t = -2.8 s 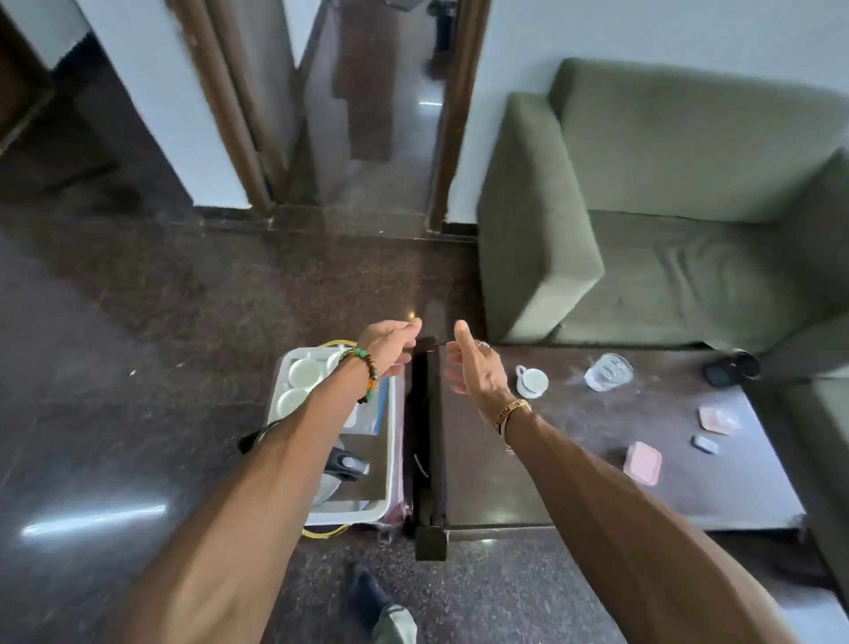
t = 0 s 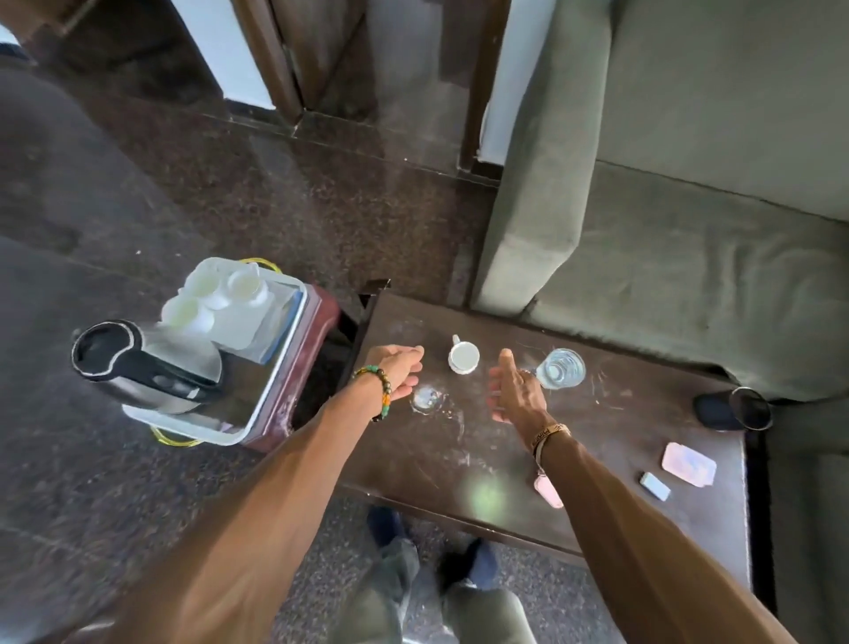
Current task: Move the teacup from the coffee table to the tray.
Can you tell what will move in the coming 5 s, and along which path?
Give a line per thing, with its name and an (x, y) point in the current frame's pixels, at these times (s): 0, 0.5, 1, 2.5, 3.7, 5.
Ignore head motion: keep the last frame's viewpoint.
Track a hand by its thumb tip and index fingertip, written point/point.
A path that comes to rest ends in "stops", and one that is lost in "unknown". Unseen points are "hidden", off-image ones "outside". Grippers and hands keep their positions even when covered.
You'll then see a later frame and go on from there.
white teacup: (463, 357) (463, 357) (463, 360) (68, 367) (124, 243) (237, 316)
left hand: (423, 349)/(423, 353) (441, 357)/(439, 361) (447, 352)/(447, 351) (30, 381)/(32, 376) (98, 237)/(122, 238) (175, 288)/(217, 308)
right hand: (502, 354)/(488, 381) (496, 339)/(491, 358) (465, 370)/(478, 349) (83, 337)/(103, 344) (127, 202)/(137, 233) (223, 288)/(245, 310)

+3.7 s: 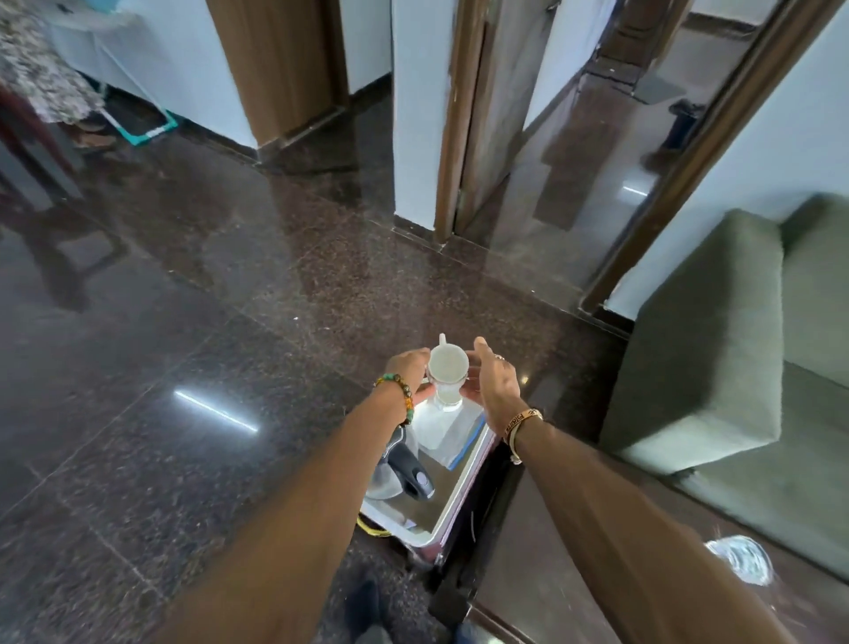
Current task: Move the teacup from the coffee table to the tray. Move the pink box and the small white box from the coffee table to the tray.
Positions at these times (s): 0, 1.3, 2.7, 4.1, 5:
white teacup: (448, 364) (440, 416) (439, 433) stops
left hand: (432, 355)/(434, 354) (414, 388)/(426, 409) (537, 337)/(526, 375) outside outside
right hand: (478, 341)/(460, 358) (449, 397)/(446, 415) (605, 381)/(587, 419) outside unknown

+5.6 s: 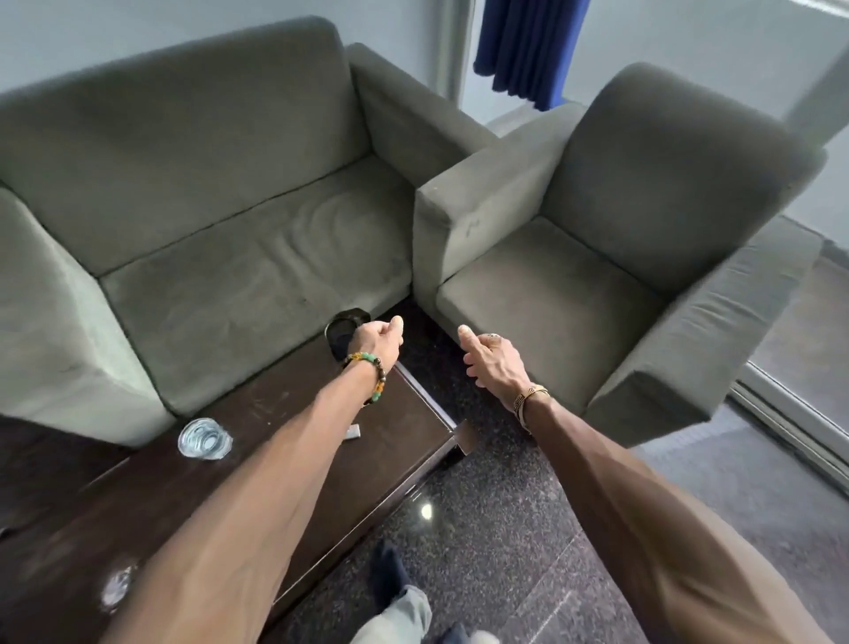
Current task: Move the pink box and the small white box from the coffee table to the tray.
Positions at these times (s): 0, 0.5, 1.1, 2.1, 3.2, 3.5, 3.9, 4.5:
small pink box: (351, 397) (351, 397) (351, 397) (329, 388) outside outside outside outside
left hand: (398, 318)/(403, 343) (321, 313)/(330, 327) (327, 393)/(336, 405) (301, 385)/(308, 397) outside outside outside outside
right hand: (457, 326)/(471, 360) (367, 297)/(388, 328) (367, 361)/(375, 368) (332, 368)/(336, 373) outside outside outside outside

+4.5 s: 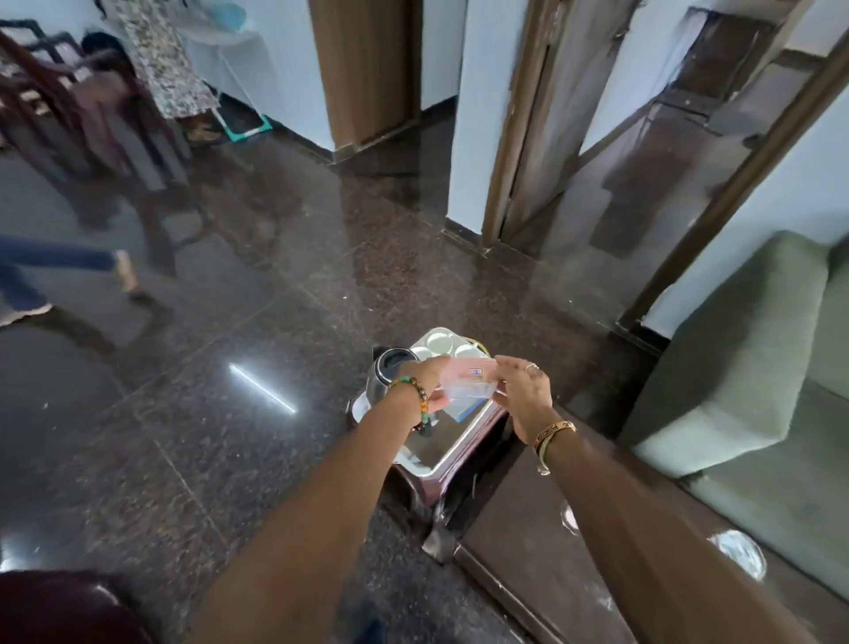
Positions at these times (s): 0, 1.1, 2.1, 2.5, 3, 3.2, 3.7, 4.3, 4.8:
small pink box: (470, 376) (498, 380) (481, 393) (481, 385) stops
left hand: (453, 355)/(447, 368) (485, 374)/(482, 367) (473, 393)/(466, 381) (481, 390)/(473, 376) (488, 393)/(475, 382) (497, 383)/(484, 377) (537, 343)/(532, 340) (756, 465)/(744, 490) outside
right hand: (490, 377)/(489, 366) (509, 365)/(511, 360) (497, 385)/(497, 381) (497, 376)/(495, 369) (505, 375)/(503, 368) (517, 374)/(514, 365) (563, 347)/(560, 362) outside/(819, 610) outside

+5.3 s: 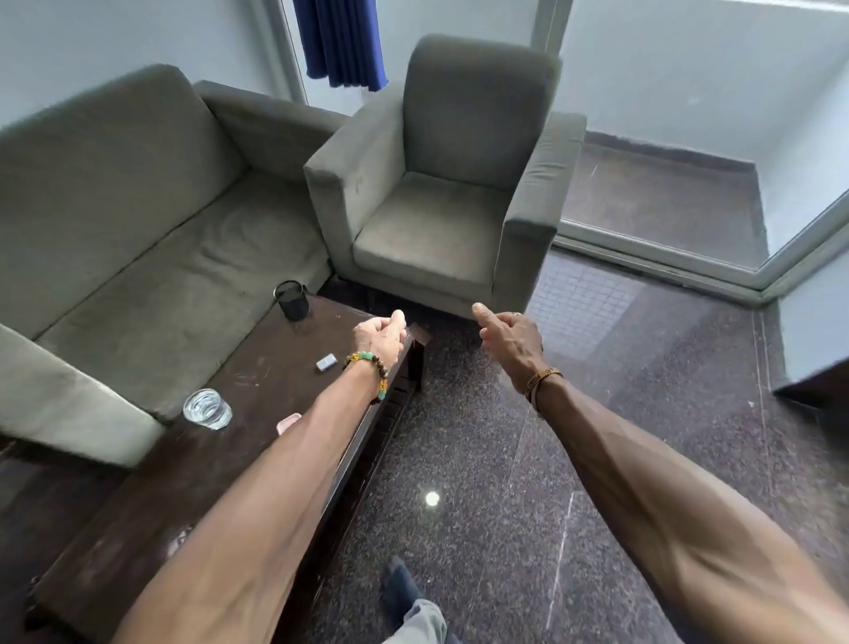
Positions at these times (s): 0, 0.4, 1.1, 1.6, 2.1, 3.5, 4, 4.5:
small pink box: (288, 424) (288, 424) (288, 424) (288, 424) (288, 424) (294, 436) (198, 445) (2, 640)
left hand: (400, 313)/(405, 331) (394, 251)/(399, 266) (361, 227)/(366, 239) (262, 284)/(272, 292) (195, 339)/(202, 345) (298, 457)/(294, 458) (219, 464)/(205, 462) outside
right hand: (476, 304)/(483, 335) (471, 239)/(477, 270) (423, 194)/(430, 223) (315, 244)/(330, 269) (246, 292)/(272, 316) (293, 420)/(294, 427) (199, 425)/(196, 431) (9, 606)/outside

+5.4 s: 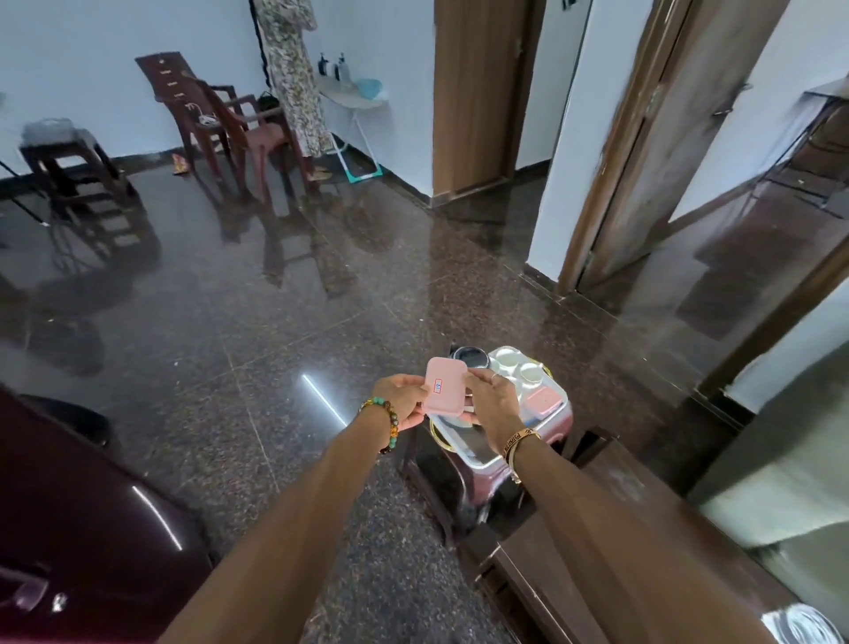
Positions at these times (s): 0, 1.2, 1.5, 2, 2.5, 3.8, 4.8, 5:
small pink box: (444, 386) (486, 309) (523, 308) (548, 335) (562, 338) (545, 385) (547, 377) (548, 366)
left hand: (428, 392)/(429, 385) (475, 313)/(478, 308) (511, 312)/(513, 305) (533, 335)/(540, 331) (549, 336)/(558, 335) (532, 388)/(538, 382) (541, 376)/(538, 372) (547, 352)/(545, 349)
right hand: (464, 379)/(457, 376) (504, 316)/(496, 310) (544, 317)/(536, 310) (569, 345)/(560, 339) (576, 348)/(571, 344) (553, 391)/(550, 387) (561, 381)/(566, 394) (572, 362)/(580, 377)

